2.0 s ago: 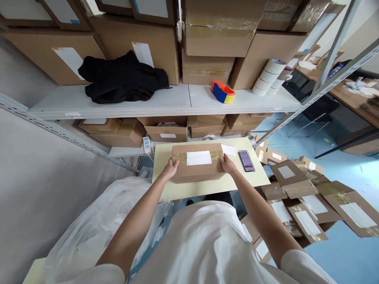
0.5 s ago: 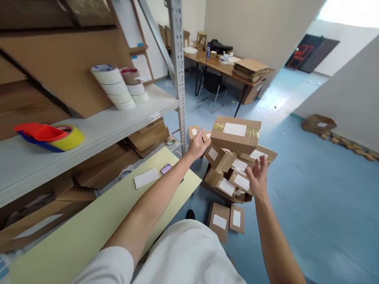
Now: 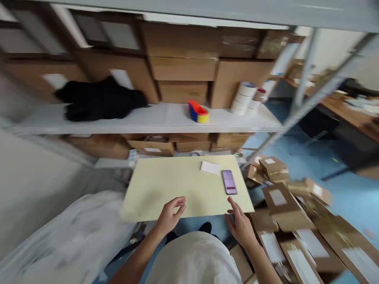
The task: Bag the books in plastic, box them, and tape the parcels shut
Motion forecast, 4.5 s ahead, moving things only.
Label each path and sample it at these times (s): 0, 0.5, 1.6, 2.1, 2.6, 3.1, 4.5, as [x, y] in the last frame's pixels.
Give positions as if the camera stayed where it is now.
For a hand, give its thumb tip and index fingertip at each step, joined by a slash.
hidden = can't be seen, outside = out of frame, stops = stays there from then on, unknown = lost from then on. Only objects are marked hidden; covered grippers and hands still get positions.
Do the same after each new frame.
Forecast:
left hand: [185, 204]/[186, 199] [92, 268]/[99, 257] outside outside outside outside outside
right hand: [228, 214]/[229, 198] [144, 239]/[140, 237] outside outside outside outside [33, 274]/[56, 258]

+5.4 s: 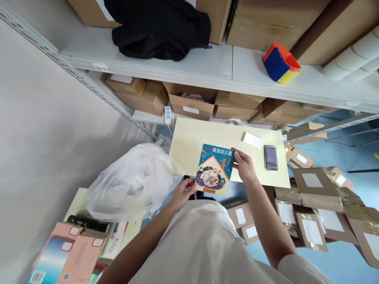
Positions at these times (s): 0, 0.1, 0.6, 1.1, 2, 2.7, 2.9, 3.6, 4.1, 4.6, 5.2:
blue illustrated children's book: [214, 169] [214, 165] [222, 158] [243, 156] [245, 153] [246, 155] [241, 148] [248, 155] [240, 149] [228, 151] [189, 135]
left hand: [198, 185]/[197, 182] [197, 182]/[197, 178] [204, 168]/[201, 163] [226, 163]/[225, 161] [221, 165]/[219, 161] [217, 160]/[215, 162] [224, 163]/[221, 164] [230, 162]/[227, 161] [224, 159]/[222, 157] [216, 161]/[211, 150] [180, 143]/[180, 136]
right hand: [234, 151]/[230, 149] [234, 149]/[231, 147] [245, 151]/[244, 145] [261, 144]/[255, 137] [268, 136]/[260, 132] [268, 140]/[263, 131] [268, 137]/[257, 132] [248, 132]/[240, 130] [258, 154]/[249, 144] [243, 155]/[236, 145] [196, 138]/[195, 136]

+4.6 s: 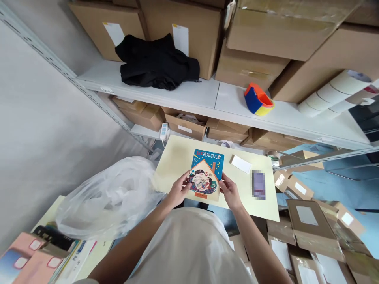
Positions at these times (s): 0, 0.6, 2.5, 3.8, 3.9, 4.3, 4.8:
blue illustrated children's book: [205, 174] [178, 153] [176, 150] stops
orange and blue tape dispenser: [258, 99] [258, 99] [257, 153] [235, 182] stops
left hand: [193, 183]/[192, 171] [168, 160]/[170, 153] [255, 165]/[249, 153] [216, 207]/[216, 198] [204, 206]/[204, 199] [131, 210]/[131, 202] [119, 199]/[119, 191]
right hand: [219, 179]/[217, 168] [184, 157]/[184, 155] [262, 166]/[269, 157] [244, 195]/[250, 186] [239, 194]/[241, 183] [178, 190]/[172, 185] [135, 180]/[133, 181]

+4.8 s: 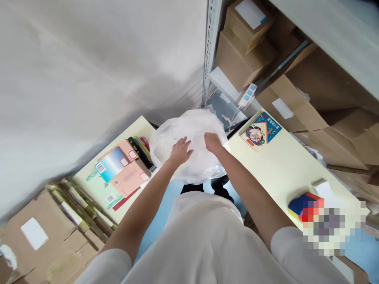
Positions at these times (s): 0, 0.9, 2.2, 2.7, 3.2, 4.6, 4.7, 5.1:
small translucent plastic sheet: hidden [251, 171] [224, 103] stops
long translucent plastic sheet: hidden hidden hidden hidden [246, 148] [274, 189] [272, 187] [257, 175]
left hand: [191, 151]/[191, 142] [245, 183]/[247, 171] unknown
right hand: [207, 141]/[203, 139] [340, 219]/[347, 226] [241, 175]/[246, 161] [202, 149]/[198, 149] [252, 149]/[242, 139] [351, 217]/[341, 210] [350, 217]/[339, 213] [295, 204]/[289, 201]

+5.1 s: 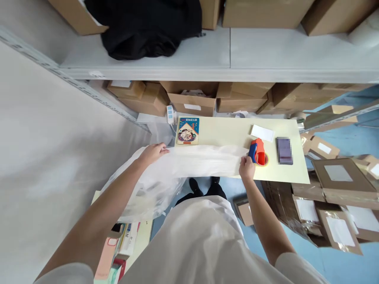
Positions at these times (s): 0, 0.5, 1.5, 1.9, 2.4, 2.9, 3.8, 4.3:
blue illustrated children's book: [188, 131] [188, 131] [187, 130] [202, 130] [226, 158] [226, 159] [237, 146] [222, 149]
long translucent plastic sheet: [204, 161] [208, 156] [201, 160] [201, 160] [201, 160] [204, 159] [217, 146] [211, 149]
left hand: [168, 152]/[166, 151] [204, 163]/[203, 151] [183, 132]/[183, 134] [193, 141]/[193, 138] [218, 169]/[218, 163] [216, 169]/[221, 159] [239, 154]/[234, 148] [210, 146]/[207, 144]
right hand: [243, 158]/[241, 159] [229, 166]/[232, 155] [194, 133]/[194, 132] [212, 139]/[213, 135] [238, 171]/[237, 164] [233, 166]/[235, 161] [232, 163]/[236, 153] [221, 153]/[216, 152]

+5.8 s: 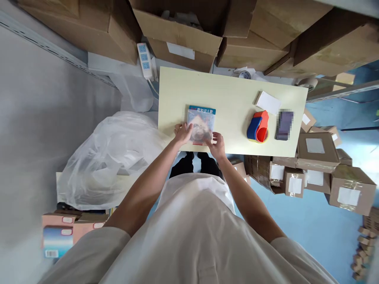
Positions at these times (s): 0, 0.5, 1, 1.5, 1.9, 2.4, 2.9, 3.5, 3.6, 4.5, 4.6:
blue illustrated children's book: [200, 125] [192, 116] [186, 104] [178, 92] stops
long translucent plastic sheet: [199, 128] [191, 118] [185, 107] [179, 95] stops
right hand: [205, 140]/[211, 133] [199, 134]/[201, 125] [190, 123]/[196, 110] [230, 175]/[228, 168] [237, 162]/[232, 157] [207, 148]/[204, 146] [165, 202]/[161, 198] outside outside outside outside

